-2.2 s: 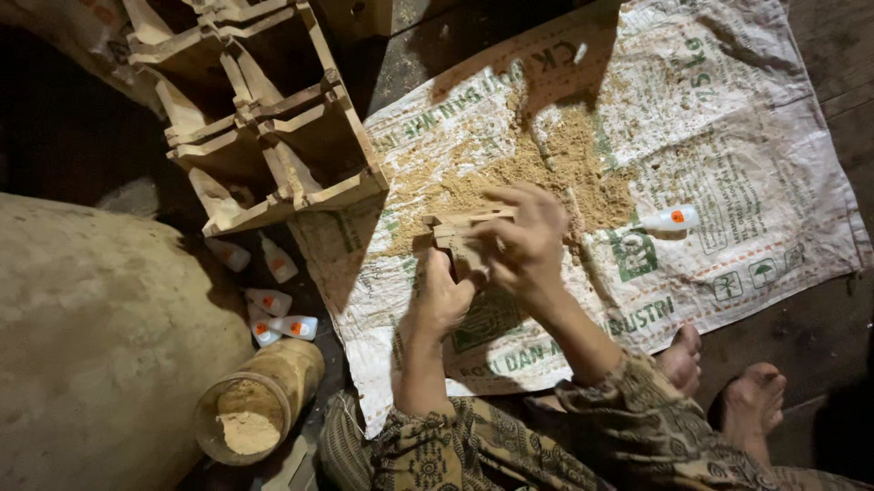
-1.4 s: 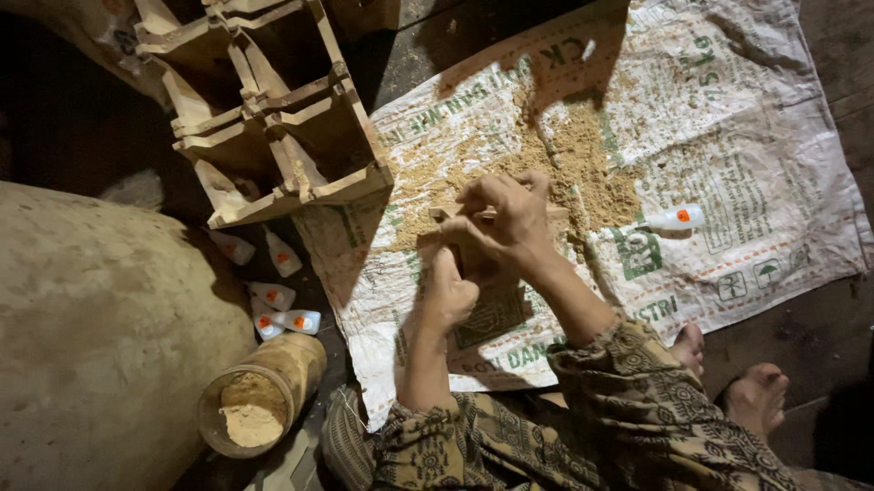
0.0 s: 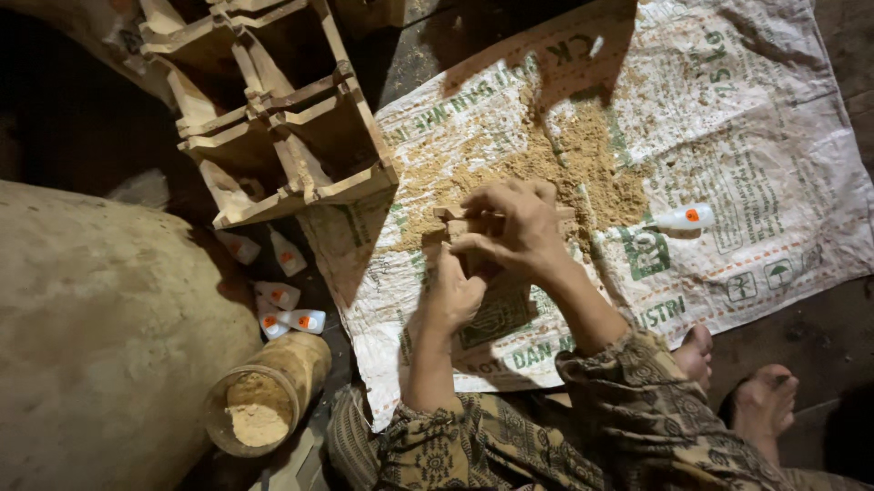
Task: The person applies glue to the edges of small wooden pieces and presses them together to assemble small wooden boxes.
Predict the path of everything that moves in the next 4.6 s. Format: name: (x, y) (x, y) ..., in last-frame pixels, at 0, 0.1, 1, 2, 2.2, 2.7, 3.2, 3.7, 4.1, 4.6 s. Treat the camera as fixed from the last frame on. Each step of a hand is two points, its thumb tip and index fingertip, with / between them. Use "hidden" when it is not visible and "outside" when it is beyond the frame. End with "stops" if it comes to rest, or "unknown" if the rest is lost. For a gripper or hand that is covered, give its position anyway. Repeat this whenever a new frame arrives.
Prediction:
left hand: (475, 291)/(491, 263) (480, 285)/(485, 268) (493, 275)/(470, 254) (482, 280)/(464, 258) (477, 278)/(462, 256) stops
right hand: (457, 239)/(468, 204) (462, 220)/(471, 205) (531, 197)/(538, 186) (525, 238)/(536, 193) (590, 195)/(592, 196) (589, 216)/(591, 215) (570, 213)/(580, 190) (550, 226)/(557, 200) (579, 198)/(582, 196) (574, 207)/(575, 211)

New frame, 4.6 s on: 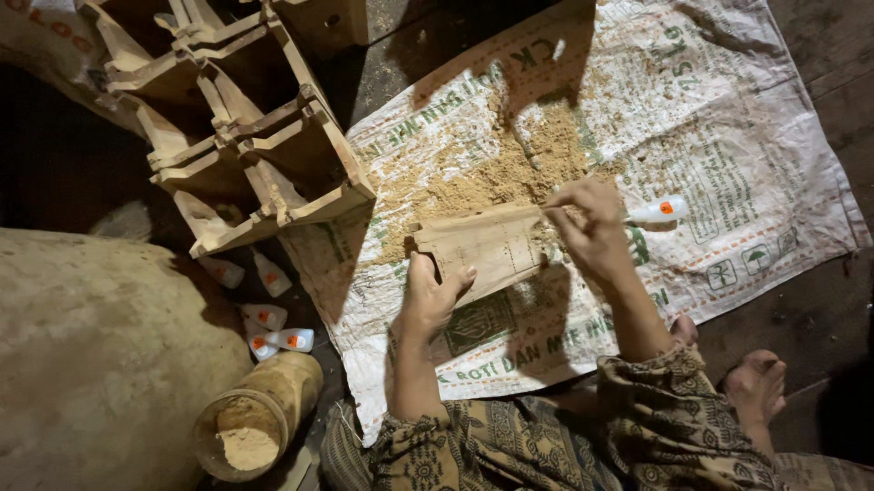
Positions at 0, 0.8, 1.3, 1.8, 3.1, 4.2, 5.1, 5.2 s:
small white glue bottle with orange label: (660, 209) (660, 209) (660, 209) (660, 209) hidden (465, 267) (450, 272) (451, 272)
left hand: (453, 283)/(439, 262) (452, 282)/(437, 261) (456, 284)/(439, 260) (446, 285)/(444, 264) (453, 275)/(438, 257) (422, 260)/(465, 267) stops
right hand: (546, 207)/(548, 211) (580, 222)/(584, 215) (559, 197)/(562, 199) (449, 230)/(445, 221) (657, 209)/(656, 188) (477, 276)/(476, 259) (461, 280)/(454, 272) (461, 279)/(454, 271)

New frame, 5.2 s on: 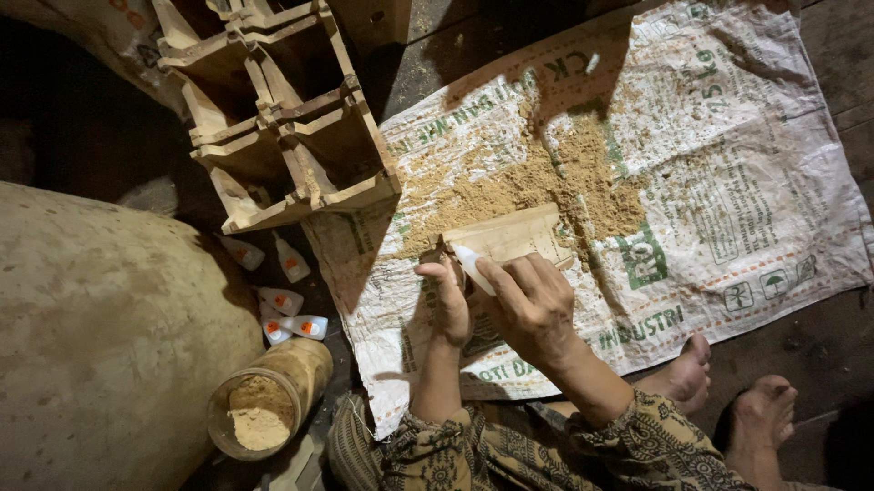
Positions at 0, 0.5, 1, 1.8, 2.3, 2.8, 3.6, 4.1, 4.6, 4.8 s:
small tapered wooden box: (505, 244) (504, 244) (496, 255) (497, 256) (497, 257) (507, 246) (466, 228) (492, 239) (482, 240) (488, 244)
small white glue bottle with orange label: (478, 269) (494, 264) (518, 257) (554, 246) (586, 237) (690, 220) (682, 221) stops
left hand: (448, 259)/(487, 266) (445, 261)/(480, 271) (438, 262)/(471, 277) (427, 266)/(464, 263) (425, 266)/(464, 261) (502, 285)/(468, 270) (444, 262)/(410, 258) (452, 250)/(454, 254) (428, 247)/(433, 250) (438, 236)/(448, 244)
right hand: (487, 277)/(482, 268) (498, 273)/(496, 265) (519, 262)/(522, 259) (555, 252)/(558, 247) (585, 243)/(594, 237) (682, 233)/(715, 220) (589, 241)/(601, 225) (566, 226)/(569, 228) (561, 275)/(558, 269) (552, 283)/(551, 279)

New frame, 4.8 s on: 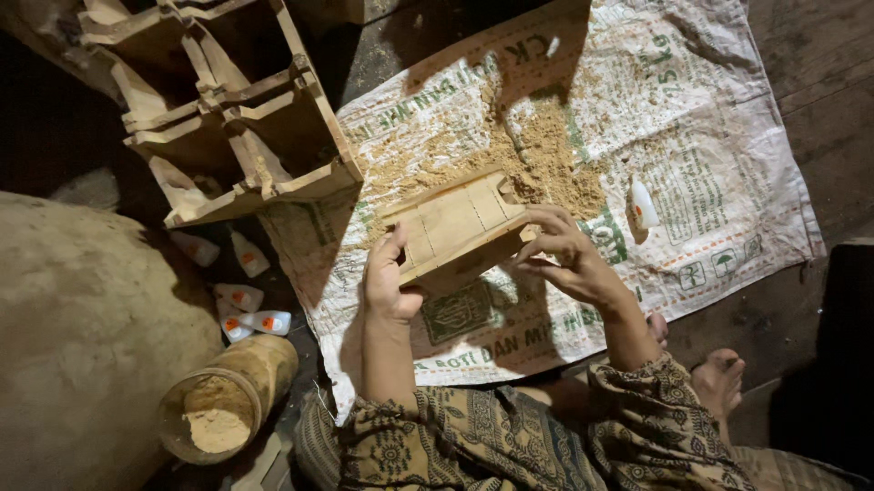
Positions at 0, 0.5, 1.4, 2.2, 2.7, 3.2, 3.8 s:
small tapered wooden box: (455, 232) (479, 237) (453, 237) (462, 241) stops
left hand: (403, 225)/(414, 233) (479, 352)/(469, 231) (446, 251)/(441, 234) (439, 250)/(439, 244) (434, 239)/(435, 245) stops
right hand: (519, 269)/(518, 266) (543, 221)/(541, 224) (521, 255)/(528, 242) (523, 253)/(535, 228) (522, 259)/(532, 233) (515, 254)/(529, 228) (501, 264)/(521, 229)

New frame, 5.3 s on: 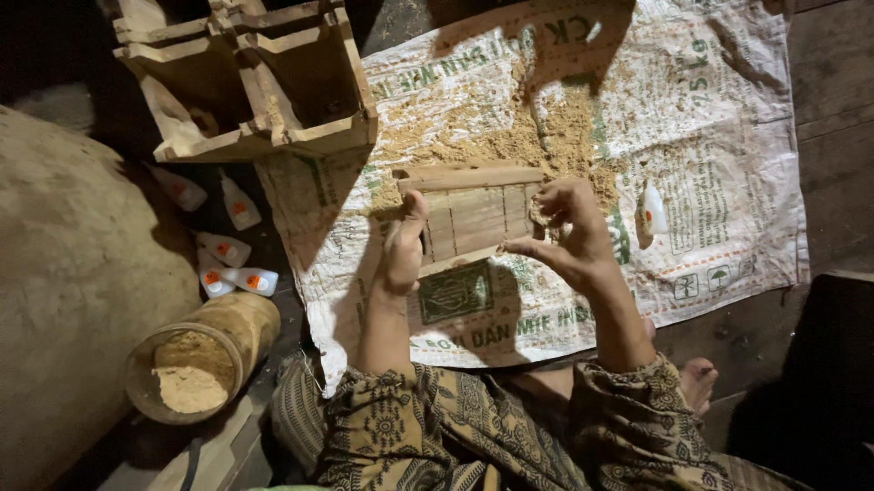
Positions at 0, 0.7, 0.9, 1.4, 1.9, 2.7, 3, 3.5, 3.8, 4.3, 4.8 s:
small tapered wooden box: (471, 218) (473, 218) (473, 221) (458, 201) (455, 191) (458, 193) (457, 193) (469, 193) (472, 199) (468, 194) (476, 194)
left hand: (420, 198)/(425, 185) (427, 184)/(436, 193) (430, 176)/(434, 178) (415, 185)/(432, 178) (392, 183)/(397, 160) (406, 176)/(445, 167) (397, 179)/(417, 177) (398, 190)/(396, 165) (408, 179)/(432, 201) (408, 187)/(435, 217) (408, 190)/(440, 211)
right hand: (510, 242)/(545, 200) (502, 246)/(541, 195) (484, 247)/(532, 194) (584, 194)/(590, 190) (545, 215)/(547, 211) (455, 265)/(462, 233) (489, 247)/(492, 241) (585, 212)/(594, 218) (496, 230)/(506, 233) (448, 286)/(448, 254) (470, 275)/(473, 235)

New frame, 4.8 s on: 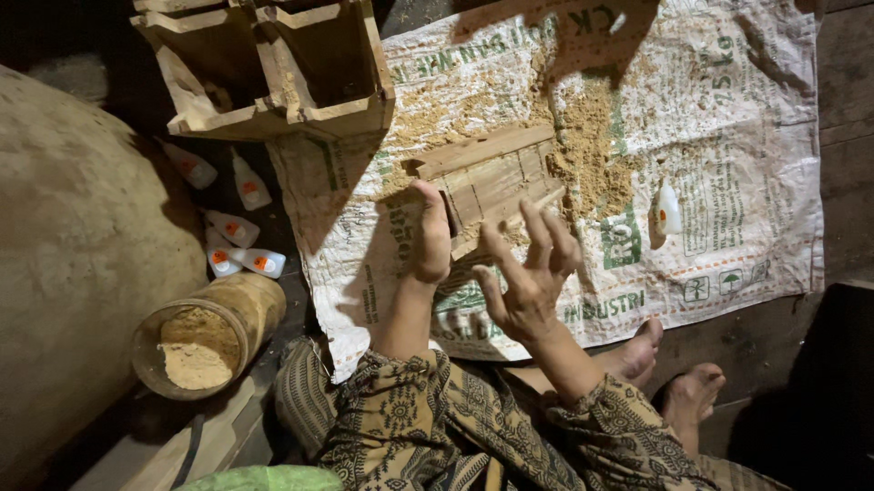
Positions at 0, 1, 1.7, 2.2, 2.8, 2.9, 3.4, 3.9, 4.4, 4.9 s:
small tapered wooden box: (489, 185) (493, 190) (490, 190) (487, 195) (480, 195) (480, 195) (480, 206) (490, 211) (490, 215) (482, 202)
left hand: (420, 178)/(451, 201) (447, 199)/(443, 187) (433, 193)/(446, 206) (414, 187)/(435, 217) (407, 199)/(426, 197) (400, 199)/(421, 198) (418, 195)/(428, 201) (425, 195)/(439, 219) (435, 200)/(450, 212) (428, 199)/(435, 186)
right hand: (479, 267)/(484, 227) (442, 293)/(449, 266) (450, 293)/(447, 264) (471, 268)/(476, 232) (576, 221)/(564, 222) (588, 213)/(588, 208) (587, 222)/(590, 221) (565, 232)/(569, 217) (551, 234)/(570, 212) (496, 270)/(492, 242)

